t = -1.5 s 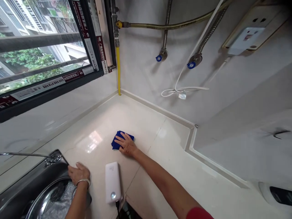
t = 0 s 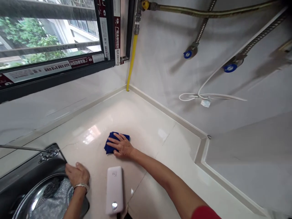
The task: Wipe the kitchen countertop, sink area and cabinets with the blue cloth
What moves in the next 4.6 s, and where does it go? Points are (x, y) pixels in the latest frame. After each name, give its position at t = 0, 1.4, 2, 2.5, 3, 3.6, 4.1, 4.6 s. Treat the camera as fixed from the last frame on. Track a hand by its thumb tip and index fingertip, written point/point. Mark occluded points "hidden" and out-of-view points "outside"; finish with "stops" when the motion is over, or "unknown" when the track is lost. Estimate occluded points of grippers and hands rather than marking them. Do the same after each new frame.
blue cloth: (117, 142) (83, 161) (82, 128) (139, 117) (175, 142) (101, 133) (125, 130) (121, 110)
right hand: (114, 152)/(107, 144) (82, 170)/(72, 164) (77, 134)/(74, 126) (135, 119)/(135, 113) (170, 139)/(175, 135) (93, 140)/(96, 129) (121, 136)/(120, 127) (115, 112)/(120, 106)

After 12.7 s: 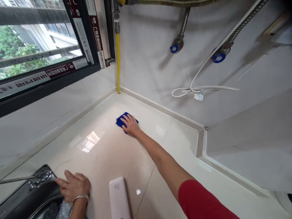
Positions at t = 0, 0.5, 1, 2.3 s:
blue cloth: (126, 121) (157, 130) (148, 110) (87, 142)
right hand: (122, 127)/(121, 119) (156, 135)/(156, 128) (145, 114)/(147, 109) (90, 148)/(85, 144)

